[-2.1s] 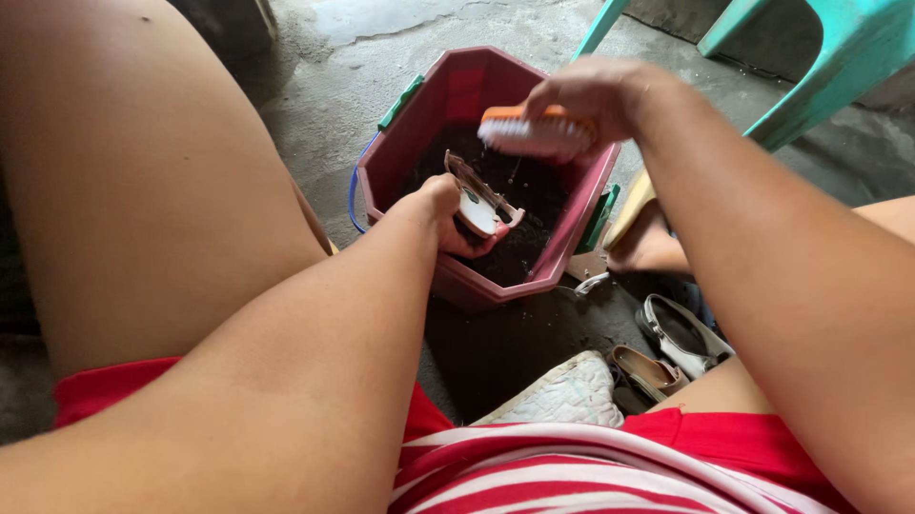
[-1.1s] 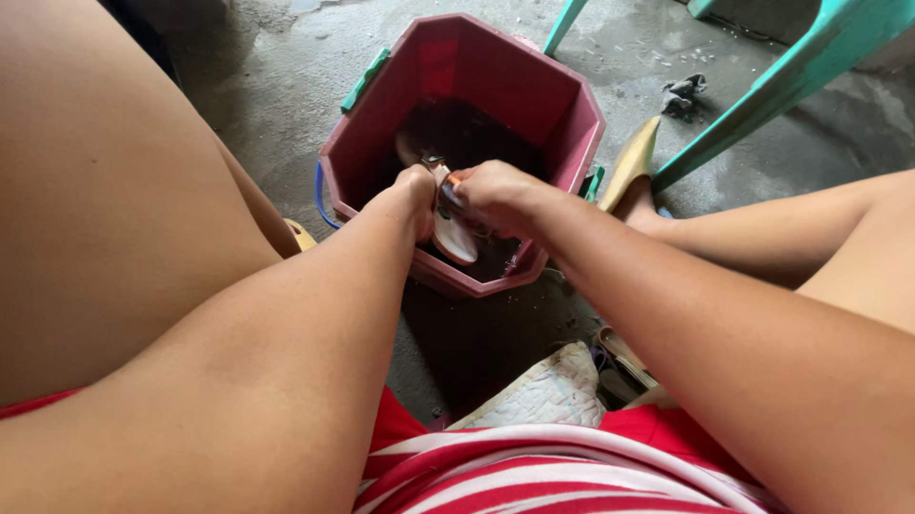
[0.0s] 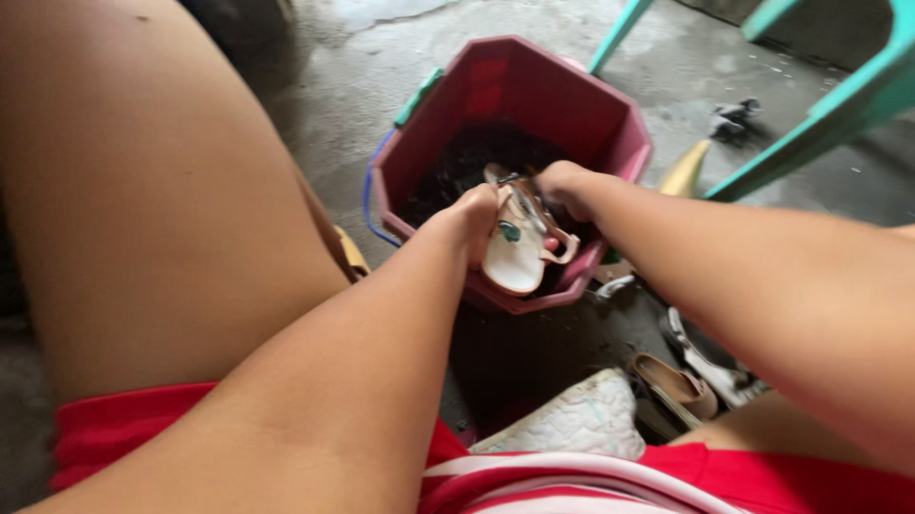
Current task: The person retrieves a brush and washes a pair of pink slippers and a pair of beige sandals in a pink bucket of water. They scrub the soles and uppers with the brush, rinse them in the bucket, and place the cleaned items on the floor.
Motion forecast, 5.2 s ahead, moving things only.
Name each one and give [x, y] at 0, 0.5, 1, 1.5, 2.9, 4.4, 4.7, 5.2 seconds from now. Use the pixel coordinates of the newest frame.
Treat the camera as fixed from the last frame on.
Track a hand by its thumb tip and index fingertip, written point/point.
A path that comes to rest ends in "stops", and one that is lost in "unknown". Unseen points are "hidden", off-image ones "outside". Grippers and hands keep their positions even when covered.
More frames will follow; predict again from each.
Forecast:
orange scrub brush: [510, 167] [490, 165] [490, 175] [491, 175] [546, 215] [516, 151] [552, 177] [536, 220]
beige strappy sandal: [518, 236] [503, 232] [508, 241] [507, 242] [494, 222] [498, 199] [482, 197] [498, 199]
left hand: [509, 187]/[533, 206] [488, 183]/[513, 197] [502, 186]/[526, 206] [508, 190]/[528, 206] [486, 184]/[514, 207] [500, 151]/[527, 177] [488, 154]/[502, 186] [500, 177]/[488, 198]
right hand: [524, 185]/[531, 202] [515, 171]/[500, 168] [506, 184]/[491, 180] [504, 186]/[490, 185] [531, 187]/[523, 203] [528, 151]/[510, 171] [554, 150]/[539, 177] [536, 197]/[526, 203]

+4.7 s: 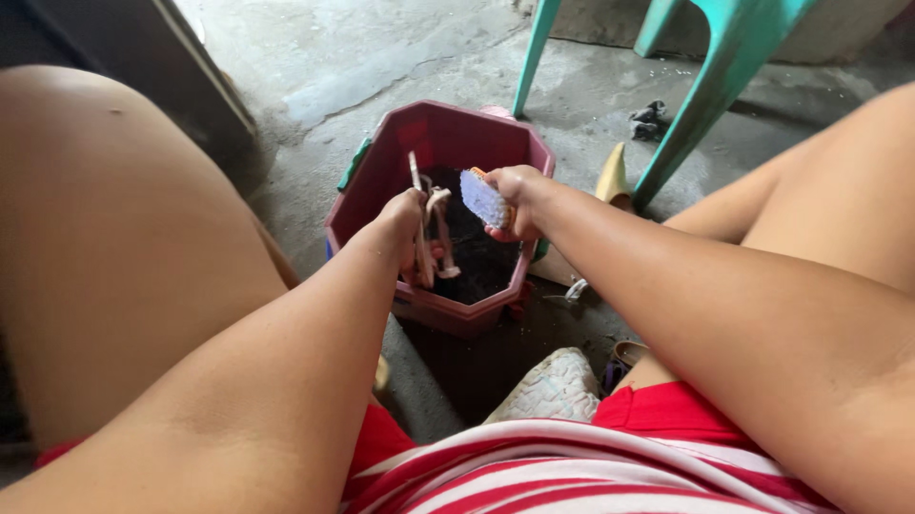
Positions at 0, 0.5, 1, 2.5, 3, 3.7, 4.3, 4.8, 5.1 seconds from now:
orange scrub brush: [486, 198] [495, 242] [490, 232] hidden [420, 201] [436, 215] [473, 211] [433, 190] [472, 211]
beige strappy sandal: [427, 228] [449, 230] [435, 234] [441, 237] [422, 237] [423, 231] [436, 200] [432, 230] [436, 231]
left hand: [423, 192]/[442, 215] [445, 211]/[441, 231] [419, 222]/[424, 225] [420, 227]/[448, 231] [421, 207]/[445, 202] [408, 207]/[438, 213] [430, 206]/[423, 214] [415, 196]/[448, 218] [421, 202]/[452, 224]
right hand: [481, 176]/[475, 202] [490, 222]/[482, 230] [482, 210]/[477, 222] [460, 235]/[464, 247] [422, 210]/[433, 208] [439, 200]/[442, 222] [477, 202]/[469, 212] [434, 176]/[424, 183] [459, 193]/[454, 203]

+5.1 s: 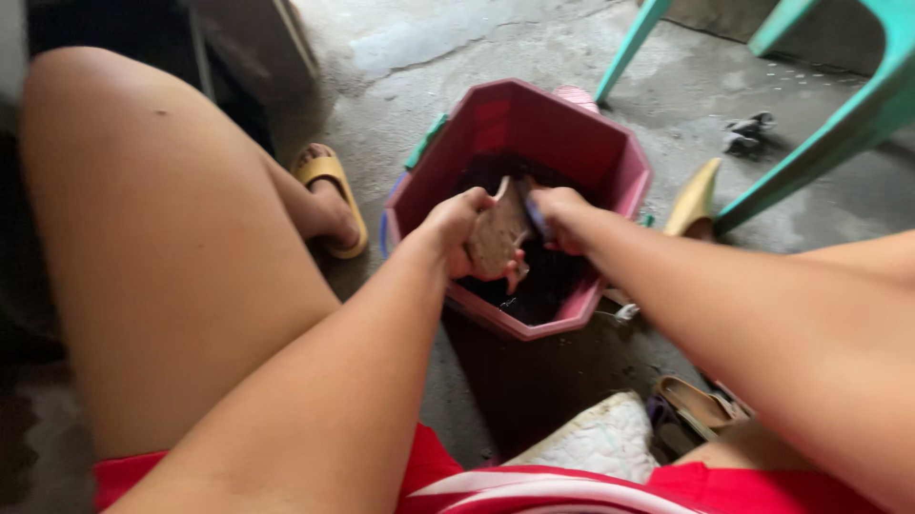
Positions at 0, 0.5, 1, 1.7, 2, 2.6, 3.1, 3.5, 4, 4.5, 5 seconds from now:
orange scrub brush: [536, 213] [504, 228] [547, 189] [519, 199] [530, 176] [572, 90] [535, 100] [515, 124] [516, 150] [516, 174] [540, 190]
beige strappy sandal: [499, 233] [483, 236] [534, 182] [507, 223] [504, 238] [534, 128] [563, 112] [560, 124] [532, 193] [535, 196] hidden
left hand: [490, 200]/[517, 228] [482, 197]/[508, 208] [529, 189]/[523, 201] [493, 232]/[476, 229] [499, 246]/[496, 248] [540, 139]/[520, 145] [574, 133]/[552, 149] [572, 132]/[566, 183] [549, 203]/[543, 223] [543, 221]/[534, 260] [613, 145]/[575, 177]
right hand: [527, 190]/[518, 200] [514, 215]/[506, 232] [548, 164]/[529, 178] [509, 193]/[496, 196] [512, 212]/[490, 225] [538, 71]/[530, 103] [505, 124]/[513, 141] [505, 140]/[516, 150] [483, 222]/[496, 229] [498, 178]/[504, 191] [553, 174]/[519, 192]

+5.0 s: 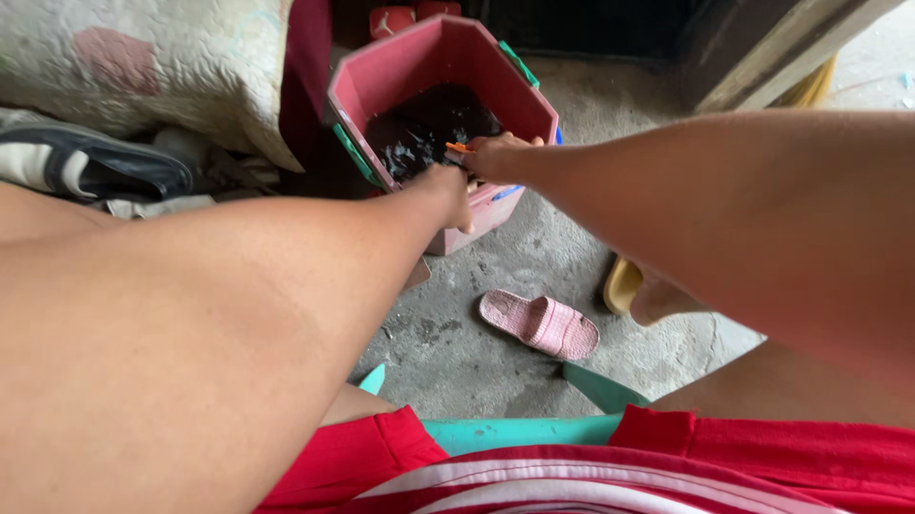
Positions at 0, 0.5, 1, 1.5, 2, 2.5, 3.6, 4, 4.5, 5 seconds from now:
orange scrub brush: [459, 151] [471, 185] [481, 215] [511, 171] [511, 207] [468, 164] [505, 184] [485, 171] [513, 174] [469, 176]
beige strappy sandal: hidden hidden hidden [471, 202] [441, 182] [448, 195] [451, 190] [455, 189] [469, 194] [470, 258]
pink bucket: [443, 131] [444, 127] [474, 164] stops
left hand: [468, 224]/[459, 189] [455, 202]/[466, 200] [461, 259]/[462, 248] [474, 191]/[473, 186] [432, 183]/[431, 175] [444, 191]/[449, 171] [445, 192]/[445, 179] [453, 186]/[460, 165] [483, 205]/[459, 195] [465, 244]/[450, 236]
right hand: [462, 156]/[468, 145] [474, 191]/[470, 184] [484, 233]/[487, 226] [511, 166]/[511, 173] [509, 201]/[509, 205] [472, 176]/[471, 172] [519, 191]/[520, 199] [484, 165]/[487, 188] [518, 178]/[511, 187] [475, 196]/[483, 209]

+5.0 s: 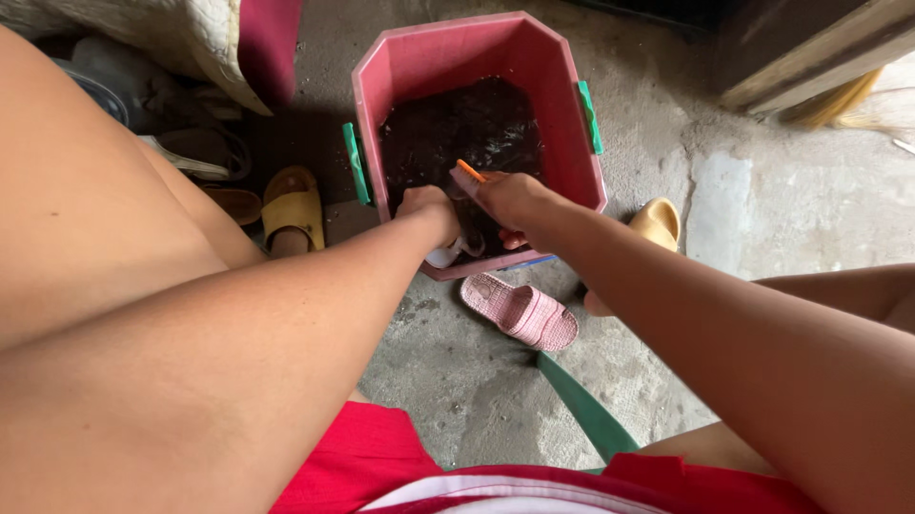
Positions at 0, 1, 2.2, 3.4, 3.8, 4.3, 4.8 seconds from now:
orange scrub brush: [470, 178] [506, 185] [479, 182] stops
beige strappy sandal: [455, 243] [448, 113] [466, 72] [452, 101] [461, 68] [501, 30] [545, 66]
pink slipper: [520, 311] [520, 311] [520, 311] [512, 312] [590, 242] [615, 126] [615, 126]
left hand: [452, 227]/[435, 214] [444, 114]/[446, 119] [441, 29]/[436, 60] [443, 66]/[439, 82] [439, 29]/[437, 56] outside/[473, 9] unknown
right hand: [470, 180]/[477, 193] [510, 167]/[524, 183] [513, 172]/[512, 152] [534, 303]/[548, 307] [596, 200]/[598, 201] [637, 34]/[631, 43] [532, 10]/[482, 46]

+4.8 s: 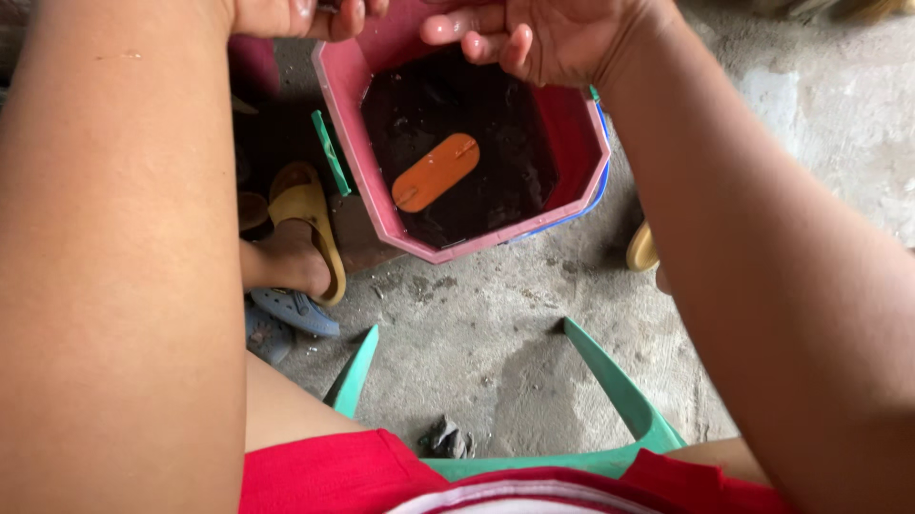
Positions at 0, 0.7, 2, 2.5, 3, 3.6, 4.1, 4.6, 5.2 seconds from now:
orange scrub brush: [435, 173] [435, 173] [435, 173] [451, 185] [493, 174] [492, 226] [417, 204] [400, 189] [431, 210]
beige strappy sandal: [521, 12] [585, 50] hidden outside stops
beige strappy sandal: hidden hidden hidden hidden [453, 142] [434, 171] [436, 177] [444, 183] [430, 154]
right hand: outside/[436, 4] [556, 30]/[559, 31] outside [482, 193]/[480, 179] [511, 183]/[501, 151] [495, 141]/[508, 130] [453, 202]/[427, 159] [438, 178]/[432, 153] [477, 222]/[466, 204]

